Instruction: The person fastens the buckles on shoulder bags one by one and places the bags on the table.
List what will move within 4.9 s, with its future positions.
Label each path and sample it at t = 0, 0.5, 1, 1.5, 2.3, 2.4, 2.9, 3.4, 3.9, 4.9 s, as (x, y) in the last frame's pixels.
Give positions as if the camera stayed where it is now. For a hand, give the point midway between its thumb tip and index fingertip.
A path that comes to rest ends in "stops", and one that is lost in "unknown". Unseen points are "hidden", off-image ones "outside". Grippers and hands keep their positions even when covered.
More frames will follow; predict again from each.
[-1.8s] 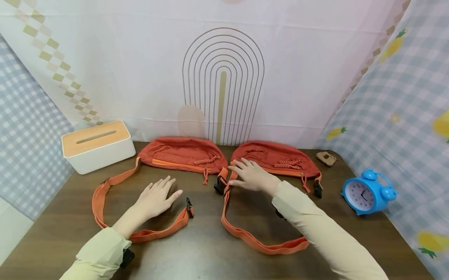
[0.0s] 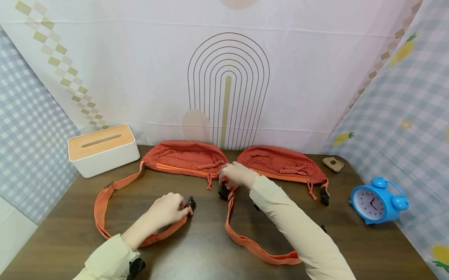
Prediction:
left hand: (186, 210) (187, 203) (187, 201) (188, 200) (194, 196) (195, 195) (199, 195) (202, 195) (204, 196) (205, 196)

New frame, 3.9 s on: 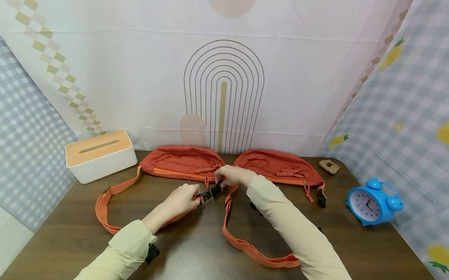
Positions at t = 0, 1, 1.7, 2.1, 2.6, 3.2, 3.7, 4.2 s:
left hand: (201, 199) (203, 199) (205, 198) (206, 197) (208, 196) (209, 193) (209, 189) (208, 188)

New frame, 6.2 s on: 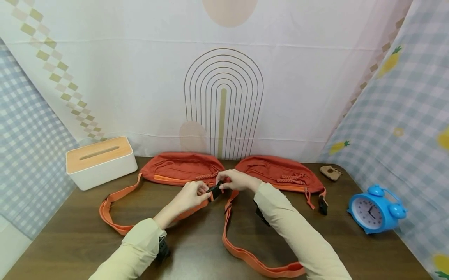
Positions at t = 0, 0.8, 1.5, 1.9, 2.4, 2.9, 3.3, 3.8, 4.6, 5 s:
left hand: (212, 193) (211, 197) (212, 201) (213, 202) (213, 202) (213, 202) (213, 199) (225, 195) (306, 236) (324, 251)
right hand: (220, 187) (222, 188) (259, 187) (290, 190) (318, 194) (321, 198) (325, 199) stops

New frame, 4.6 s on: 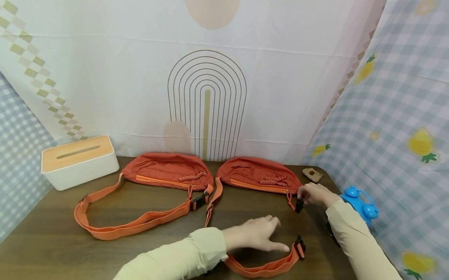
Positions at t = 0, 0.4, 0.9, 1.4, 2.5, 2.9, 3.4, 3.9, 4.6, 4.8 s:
left hand: (284, 236) (301, 250) (290, 242) (286, 224) (290, 225) (288, 225) (287, 216) (288, 214) stops

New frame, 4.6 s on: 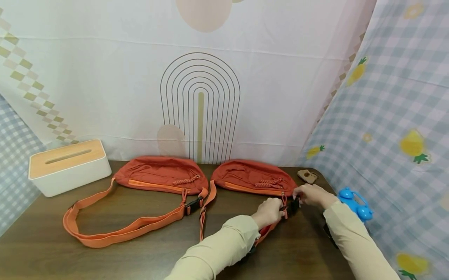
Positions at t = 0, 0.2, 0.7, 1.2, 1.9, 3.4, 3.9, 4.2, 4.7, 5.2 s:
left hand: (284, 215) (285, 213) (282, 210) (282, 209) (283, 209) (290, 211) (289, 210) (289, 209) (293, 213) (294, 217)

